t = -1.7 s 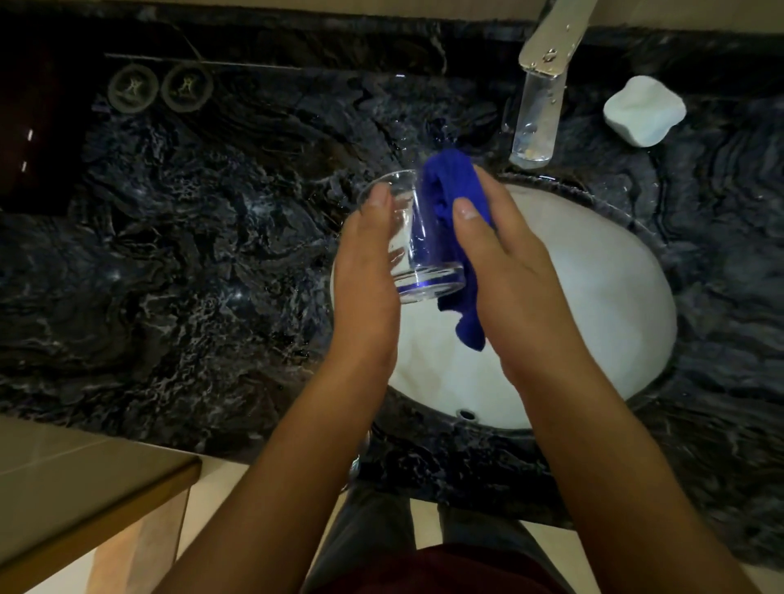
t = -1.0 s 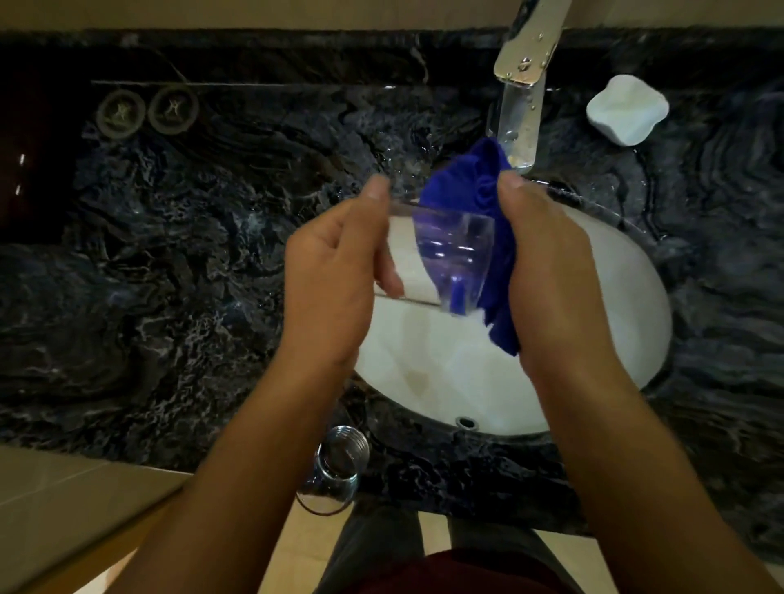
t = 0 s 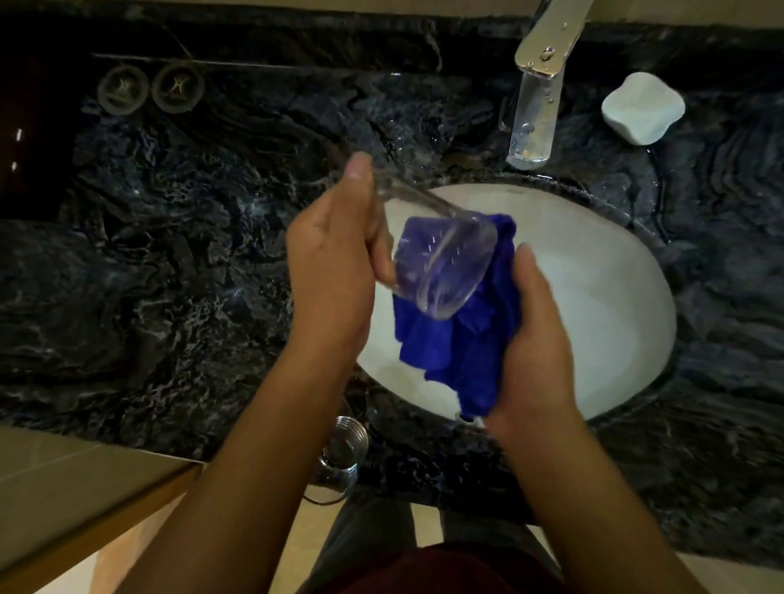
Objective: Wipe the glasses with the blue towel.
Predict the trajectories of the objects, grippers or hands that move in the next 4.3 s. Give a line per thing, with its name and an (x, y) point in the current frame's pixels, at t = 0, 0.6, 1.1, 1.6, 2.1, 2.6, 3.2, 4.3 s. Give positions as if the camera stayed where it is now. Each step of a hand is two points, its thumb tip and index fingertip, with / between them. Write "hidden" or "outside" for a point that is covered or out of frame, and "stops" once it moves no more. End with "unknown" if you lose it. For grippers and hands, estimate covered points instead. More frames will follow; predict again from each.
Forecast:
clear drinking glass: (431, 247) (456, 307) (403, 273) (386, 272) (374, 266) (362, 288) (381, 343) (390, 326)
blue towel: (463, 318) (463, 362) (462, 298) (454, 236) (371, 289) (391, 313) (392, 381) (462, 346)
left hand: (366, 165)/(383, 239) (450, 230)/(428, 242) (419, 263)/(370, 230) (384, 269)/(368, 232) (335, 182)/(367, 228) (328, 217)/(344, 225) (357, 263)/(377, 292) (361, 295)/(369, 266)
right hand: (499, 256)/(451, 242) (488, 284)/(433, 272) (493, 263)/(456, 241) (475, 223)/(449, 194) (390, 360)/(355, 234) (411, 353)/(359, 296) (411, 390)/(349, 338) (479, 309)/(460, 326)

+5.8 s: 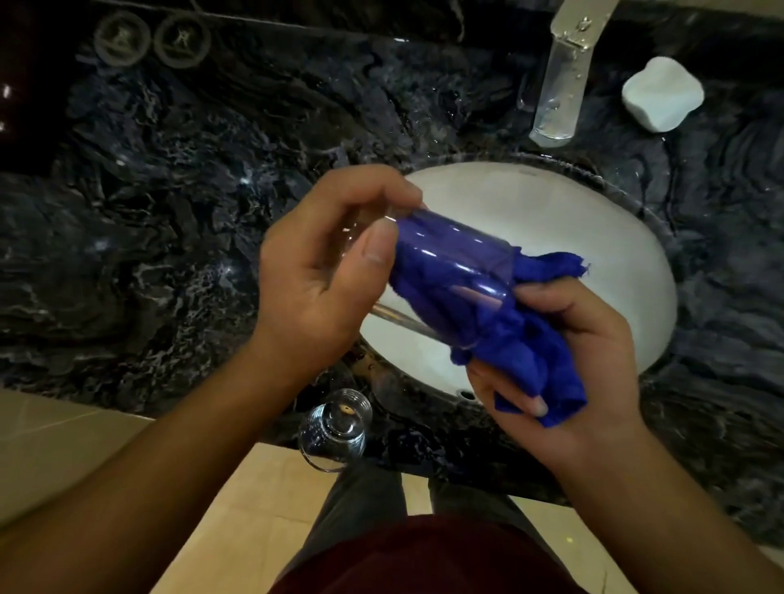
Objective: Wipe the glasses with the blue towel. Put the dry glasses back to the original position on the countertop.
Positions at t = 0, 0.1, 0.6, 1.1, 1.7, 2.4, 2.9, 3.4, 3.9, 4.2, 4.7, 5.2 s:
clear drinking glass: (431, 276) (407, 266) (290, 290) (181, 327) (214, 344) (220, 392) (181, 412) outside (8, 35) (72, 14) outside outside
blue towel: (496, 316) (492, 299) (422, 306) (302, 350) (313, 372) (326, 350) (326, 350) (326, 350) (326, 350) hidden hidden hidden
clear drinking glass: (336, 430) (336, 430) (336, 430) (336, 430) (336, 430) (337, 432) (314, 423) (154, 226) (92, 19) outside outside outside
left hand: (384, 199)/(406, 189) (351, 208)/(374, 192) (232, 292)/(328, 261) (123, 319)/(229, 303) (225, 375)/(225, 319) (244, 428)/(219, 359) (232, 450)/(166, 373) (58, 306)/outside (65, 71)/outside (106, 40)/outside (115, 18)/outside (118, 20)/outside
right hand: (512, 295)/(514, 315) (519, 281)/(518, 296) (408, 314)/(396, 295) (312, 353)/(287, 338) (322, 359)/(289, 348) (329, 477)/(340, 389) (305, 476)/(318, 379) (152, 293)/(149, 170) (83, 65)/outside (107, 20)/outside (121, 20)/outside (125, 20)/outside

